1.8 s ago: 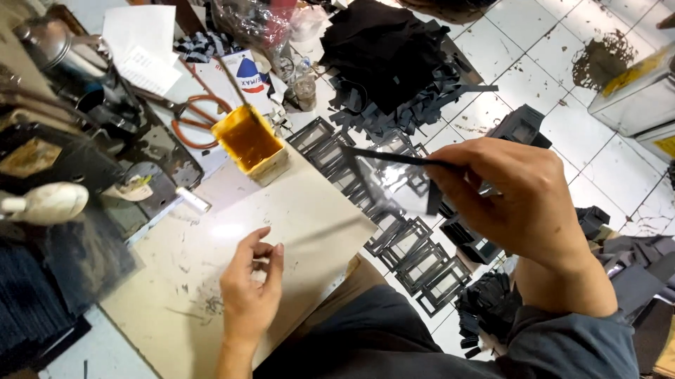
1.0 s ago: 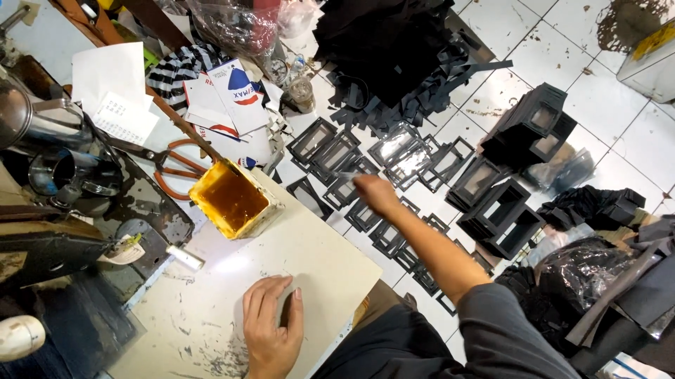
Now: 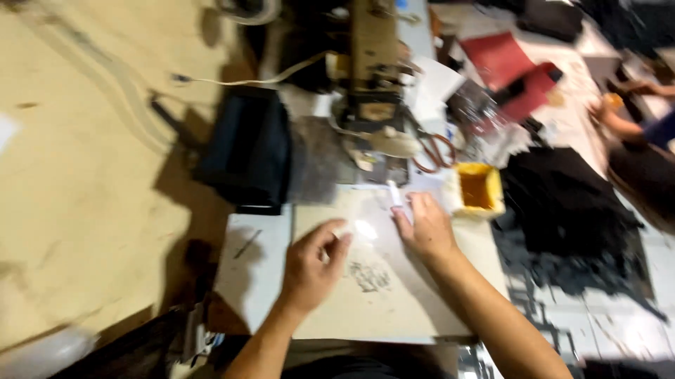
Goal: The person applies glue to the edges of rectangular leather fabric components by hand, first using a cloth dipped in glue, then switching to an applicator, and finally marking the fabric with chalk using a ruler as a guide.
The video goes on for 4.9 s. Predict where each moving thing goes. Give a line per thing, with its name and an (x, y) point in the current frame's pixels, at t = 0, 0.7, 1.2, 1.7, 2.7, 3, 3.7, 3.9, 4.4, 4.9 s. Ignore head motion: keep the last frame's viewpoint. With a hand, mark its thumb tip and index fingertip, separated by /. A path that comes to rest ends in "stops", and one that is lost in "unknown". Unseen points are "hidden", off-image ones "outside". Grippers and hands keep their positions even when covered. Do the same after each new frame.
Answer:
small white glue applicator: (397, 198) (414, 230) (511, 199) (479, 187) (543, 165) (511, 156) (366, 205) (366, 206) (364, 229) (366, 264)
black rectangular leather frame: hidden (251, 138) (352, 259) (373, 266) (375, 257) stops
left hand: (349, 239)/(344, 222) (238, 175)/(238, 169) (336, 211)/(334, 196) (351, 255)/(352, 220) (345, 263)/(347, 210) (346, 258)/(343, 207) (350, 253)/(343, 201) stops
right hand: (395, 213)/(406, 201) (414, 238)/(416, 232) (510, 201)/(516, 189) (481, 184)/(481, 173) (556, 160)/(540, 153) (528, 149)/(525, 149) (369, 202)/(367, 201) (369, 203)/(368, 202) (369, 230)/(368, 222) (373, 269)/(368, 257)

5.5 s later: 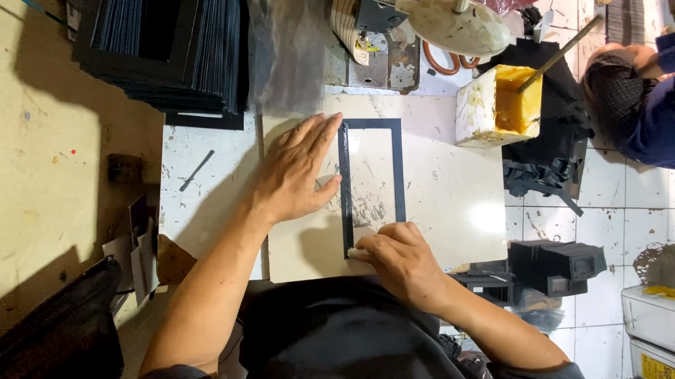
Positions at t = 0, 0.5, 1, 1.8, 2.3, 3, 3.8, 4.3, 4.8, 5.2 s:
small white glue applicator: (362, 253) (557, 117) (521, 100) (456, 181) (341, 175) (341, 216) (540, 110) (517, 105) (534, 121) (379, 124)
black rectangular leather frame: (372, 187) (374, 181) (367, 196) (392, 202) (389, 200) (389, 200) (390, 200) (369, 207) (381, 201) (369, 189)
left hand: (336, 180)/(333, 114) (368, 246)/(375, 210) (301, 223)/(295, 196) (318, 193)/(315, 171) (311, 187)/(312, 175) (320, 192)/(315, 177) (368, 240)/(371, 222) (339, 211)/(315, 164) (335, 171)/(334, 120) (337, 172)/(330, 111)
right hand: (365, 257)/(361, 243) (569, 118)/(571, 110) (526, 100)/(530, 90) (464, 181)/(464, 165) (346, 178)/(343, 163) (348, 219)/(339, 211) (550, 112)/(554, 99) (524, 102)/(527, 95) (537, 119)/(538, 111) (384, 126)/(382, 116)

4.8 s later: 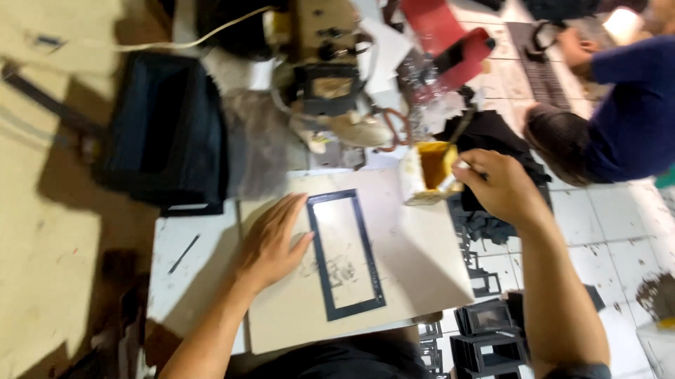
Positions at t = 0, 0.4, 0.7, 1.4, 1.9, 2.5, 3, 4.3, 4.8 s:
small white glue applicator: (456, 174) (331, 192) (315, 189) (317, 219) (326, 266) (349, 296) (441, 157) (311, 239) (301, 243)
black rectangular leather frame: (345, 254) (333, 244) (333, 244) (333, 244) (333, 244) (333, 244) (343, 242) (345, 263) (345, 263)
left hand: (309, 235)/(303, 194) (312, 236)/(298, 188) (310, 234)/(296, 186) (307, 235)/(293, 183) (311, 234)/(294, 185) (306, 233)/(285, 179) (349, 304)/(347, 292) (290, 245)/(289, 229) (296, 242)/(289, 231)
right hand: (456, 172)/(457, 166) (339, 194)/(337, 186) (324, 190)/(323, 183) (329, 221)/(323, 212) (339, 272)/(331, 260) (371, 305)/(358, 293) (442, 155)/(443, 147) (324, 240)/(319, 230) (312, 244)/(310, 233)

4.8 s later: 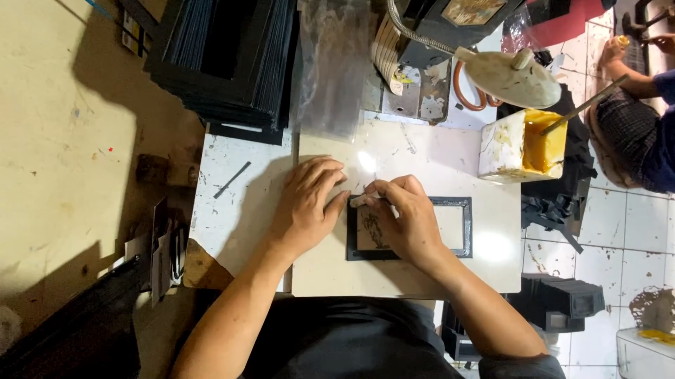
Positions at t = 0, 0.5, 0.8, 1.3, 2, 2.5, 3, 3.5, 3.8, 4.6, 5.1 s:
small white glue applicator: (364, 200) (362, 245) (373, 263) (428, 124) (419, 133) stops
clear plastic sheet: hidden hidden hidden hidden hidden (343, 59) (377, 147) (379, 157) (382, 160) stops
left hand: (347, 194)/(342, 181) (345, 196)/(342, 188) (344, 196)/(340, 194) (340, 197)/(336, 195) (359, 118)/(348, 84) (354, 111)/(346, 108) (374, 134)/(377, 109) (383, 126)/(385, 113) (390, 130)/(385, 119) (386, 127)/(386, 118) (392, 131)/(384, 119)
right hand: (368, 202)/(368, 189) (365, 254)/(362, 241) (378, 271)/(376, 255) (421, 152)/(422, 130) (446, 227)/(451, 205) (417, 181)/(413, 165) (388, 124)/(378, 118) (389, 128)/(382, 120) (392, 124)/(387, 111) (393, 128)/(388, 114) (399, 126)/(387, 119)

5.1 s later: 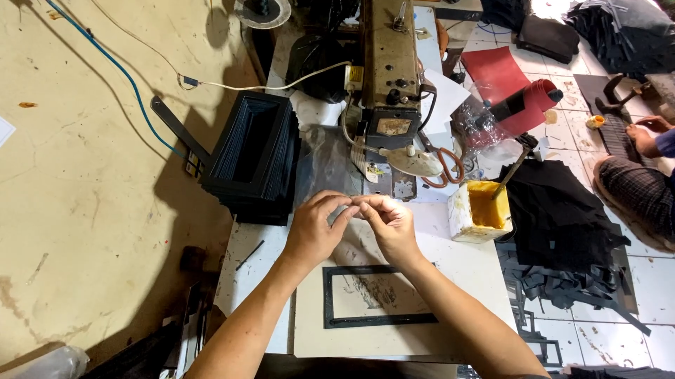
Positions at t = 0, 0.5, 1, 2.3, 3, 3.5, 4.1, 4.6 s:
clear plastic sheet: (356, 235) (357, 235) (361, 236) (409, 360) (384, 291) stops
left hand: (354, 210)/(348, 203) (356, 210)/(349, 204) (347, 205)/(345, 201) outside (335, 301)/(331, 311) (332, 302)/(323, 315) (332, 305)/(324, 316) (334, 299)/(324, 309)
right hand: (364, 206)/(356, 203) (365, 208)/(357, 202) (362, 206)/(358, 205) (468, 358)/(459, 352) (443, 299)/(445, 301) (439, 296)/(444, 298) (435, 291)/(442, 294) (438, 297)/(445, 301)

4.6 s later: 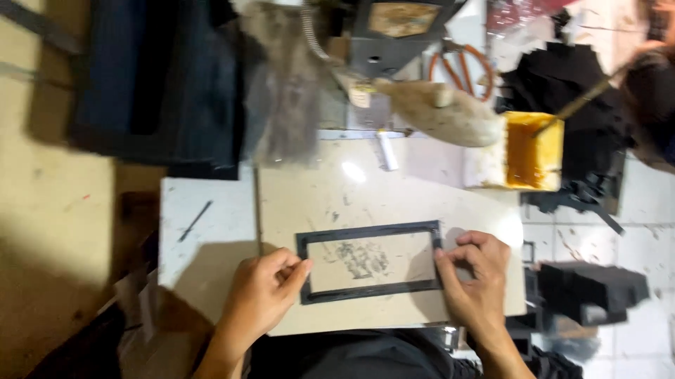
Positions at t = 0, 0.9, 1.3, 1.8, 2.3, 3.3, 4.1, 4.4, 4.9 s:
left hand: (309, 264)/(297, 275) (308, 260)/(293, 275) (361, 296)/(361, 281) (403, 308)/(393, 278) (343, 315)/(328, 287) (307, 250)/(296, 229) (395, 259)/(388, 232) (418, 271)/(410, 225) (424, 275)/(413, 217)
right hand: (438, 258)/(445, 263) (433, 254)/(445, 261) (419, 271)/(450, 241) (428, 273)/(468, 234) (420, 271)/(455, 224) (306, 229)/(322, 184) (410, 218)/(438, 198) (426, 213)/(453, 197) (431, 242)/(458, 229)

